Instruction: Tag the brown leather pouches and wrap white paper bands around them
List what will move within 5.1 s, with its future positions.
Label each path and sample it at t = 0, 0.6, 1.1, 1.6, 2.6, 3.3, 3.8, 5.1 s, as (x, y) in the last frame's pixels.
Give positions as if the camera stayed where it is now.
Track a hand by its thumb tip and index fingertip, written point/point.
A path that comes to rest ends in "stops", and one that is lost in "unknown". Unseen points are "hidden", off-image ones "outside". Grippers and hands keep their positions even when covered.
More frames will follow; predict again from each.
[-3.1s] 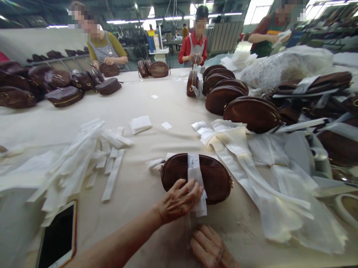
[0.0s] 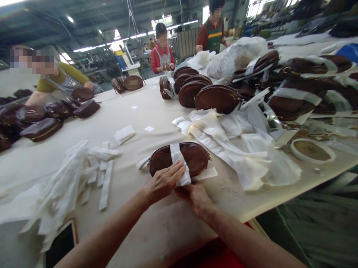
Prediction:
white paper strip: (193, 179) (184, 181) stops
left hand: (175, 176)/(184, 169) (178, 180)/(184, 172) (177, 182)/(184, 173) (179, 184)/(185, 174) (177, 182)/(183, 172) (177, 182)/(181, 175) (176, 183)/(180, 180) (181, 182)/(184, 177)
right hand: (178, 184)/(180, 184) (197, 204)/(190, 194) (201, 210)/(189, 211) (182, 209)/(186, 211) (183, 145)/(180, 148) (187, 165)/(177, 165) (190, 180)/(178, 177) (193, 216)/(182, 204)

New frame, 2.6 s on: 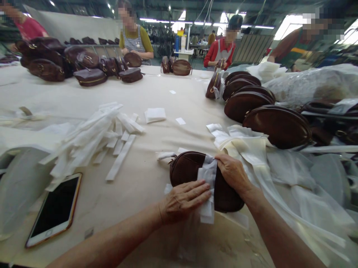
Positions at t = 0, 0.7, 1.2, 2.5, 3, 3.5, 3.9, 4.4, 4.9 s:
translucent white paper band: (208, 179) (206, 182) (206, 182) (206, 183) (206, 185) (206, 187) (206, 182) (205, 177) (207, 174)
left hand: (198, 203)/(210, 195) (199, 203)/(207, 199) (197, 204)/(203, 202) (203, 206)/(208, 201) (204, 208)/(209, 204) (205, 210)/(208, 207) (199, 209)/(208, 204) (196, 216)/(198, 212) (210, 207)/(214, 196)
right hand: (217, 159)/(211, 160) (217, 189)/(205, 182) (216, 211)/(203, 199) (202, 256)/(193, 232) (210, 254)/(194, 248) outside/(197, 264) (221, 226)/(207, 226) (211, 178)/(208, 181) (210, 178)/(209, 184)

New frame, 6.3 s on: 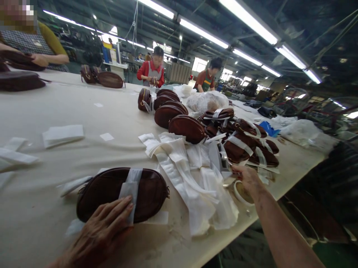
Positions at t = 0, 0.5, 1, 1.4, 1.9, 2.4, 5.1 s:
brown oval leather pouch: (123, 195) (123, 196) (136, 196) (135, 196) (135, 196) (129, 196) hidden
piece of clear tape: hidden (235, 181) (185, 184) (130, 188) (130, 188) (127, 186) hidden
left hand: (125, 220)/(133, 209) (126, 219)/(133, 207) (128, 221)/(131, 207) (122, 218)/(132, 206) (123, 216)/(132, 204) (117, 216)/(129, 207) unknown
right hand: (236, 161)/(234, 162) (235, 187)/(235, 190) (156, 209)/(156, 214) (134, 184)/(136, 186) (137, 165)/(144, 166) (141, 194)/(131, 190) (258, 173)/(260, 173)

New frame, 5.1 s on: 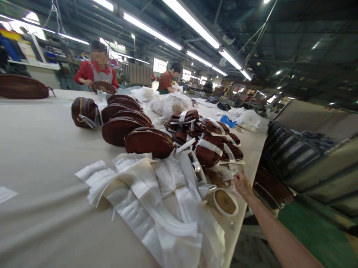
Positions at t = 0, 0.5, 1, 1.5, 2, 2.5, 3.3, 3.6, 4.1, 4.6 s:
brown hang tag with string: hidden (234, 172) outside hidden hidden hidden hidden hidden hidden outside
right hand: (230, 173)/(232, 171) (243, 153)/(241, 158) (160, 249)/(168, 237) unknown

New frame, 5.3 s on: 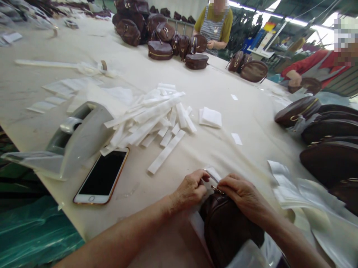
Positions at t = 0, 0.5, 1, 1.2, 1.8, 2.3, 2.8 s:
brown hang tag with string: (220, 189) (219, 183) (211, 179) (211, 179) (213, 179) (216, 172) (216, 178)
left hand: (202, 188)/(212, 182) (201, 181)/(202, 182) (198, 170)/(196, 173) (198, 171)/(196, 172) (212, 179)/(203, 172) (207, 182)/(205, 173) (196, 171)/(197, 163)
right hand: (219, 186)/(217, 193) (218, 185)/(213, 184) (213, 182)/(208, 187) (213, 182)/(209, 186) (215, 182)/(213, 186) (214, 183)/(212, 188) (223, 187)/(221, 175)

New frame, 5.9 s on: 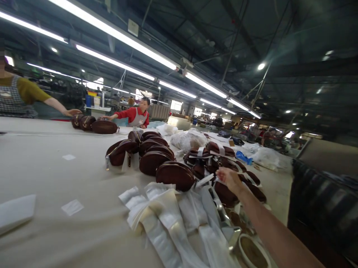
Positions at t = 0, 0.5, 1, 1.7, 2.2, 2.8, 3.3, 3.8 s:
brown oval leather pouch: (175, 176) (177, 177) (173, 173) outside outside outside outside outside
right hand: (216, 166)/(215, 166) (180, 174)/(180, 164) (177, 171)/(175, 170) outside outside outside unknown

